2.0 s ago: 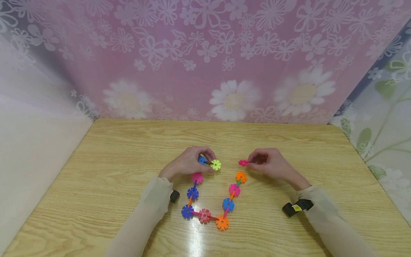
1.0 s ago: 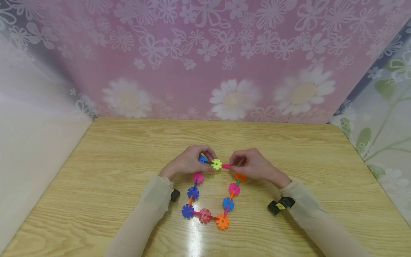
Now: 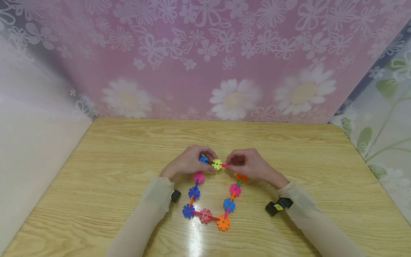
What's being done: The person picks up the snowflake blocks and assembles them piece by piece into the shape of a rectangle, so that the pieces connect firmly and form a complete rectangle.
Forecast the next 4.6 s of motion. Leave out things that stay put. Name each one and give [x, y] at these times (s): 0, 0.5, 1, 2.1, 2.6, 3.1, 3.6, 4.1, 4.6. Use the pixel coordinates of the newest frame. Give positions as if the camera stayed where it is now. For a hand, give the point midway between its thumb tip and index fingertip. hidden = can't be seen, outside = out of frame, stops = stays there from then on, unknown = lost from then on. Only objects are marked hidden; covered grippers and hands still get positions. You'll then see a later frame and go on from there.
multicolored snowflake block assembly: [215, 195] [214, 195] [214, 195] [214, 194] [214, 190] [214, 189] [216, 186] [215, 185] [215, 183]
yellow snowflake block: [217, 164] [216, 164] [216, 165] [215, 164] [214, 163] [215, 161] [216, 159] stops
pink snowflake block: [224, 165] [224, 166] [224, 166] [224, 166] [223, 163] [223, 161] [224, 160] [224, 157] [224, 156]
left hand: [221, 165] [219, 165] [219, 165] [218, 165] [217, 164] [218, 162] [218, 158] stops
right hand: [231, 167] [247, 170] [248, 177] [241, 167] [238, 160] [238, 159] [239, 157] stops

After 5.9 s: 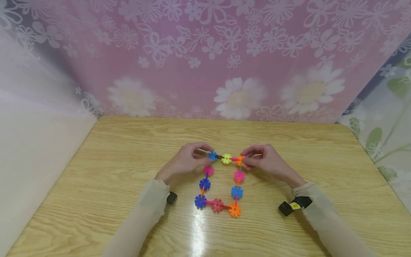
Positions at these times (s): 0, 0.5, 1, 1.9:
yellow snowflake block: [227, 158] [232, 161] [235, 163] [245, 164]
pink snowflake block: [234, 159] [240, 164] [243, 166] [251, 169]
left hand: [217, 157] [201, 184] [205, 193] [205, 177]
right hand: [247, 158] [252, 166] [257, 169] [263, 175]

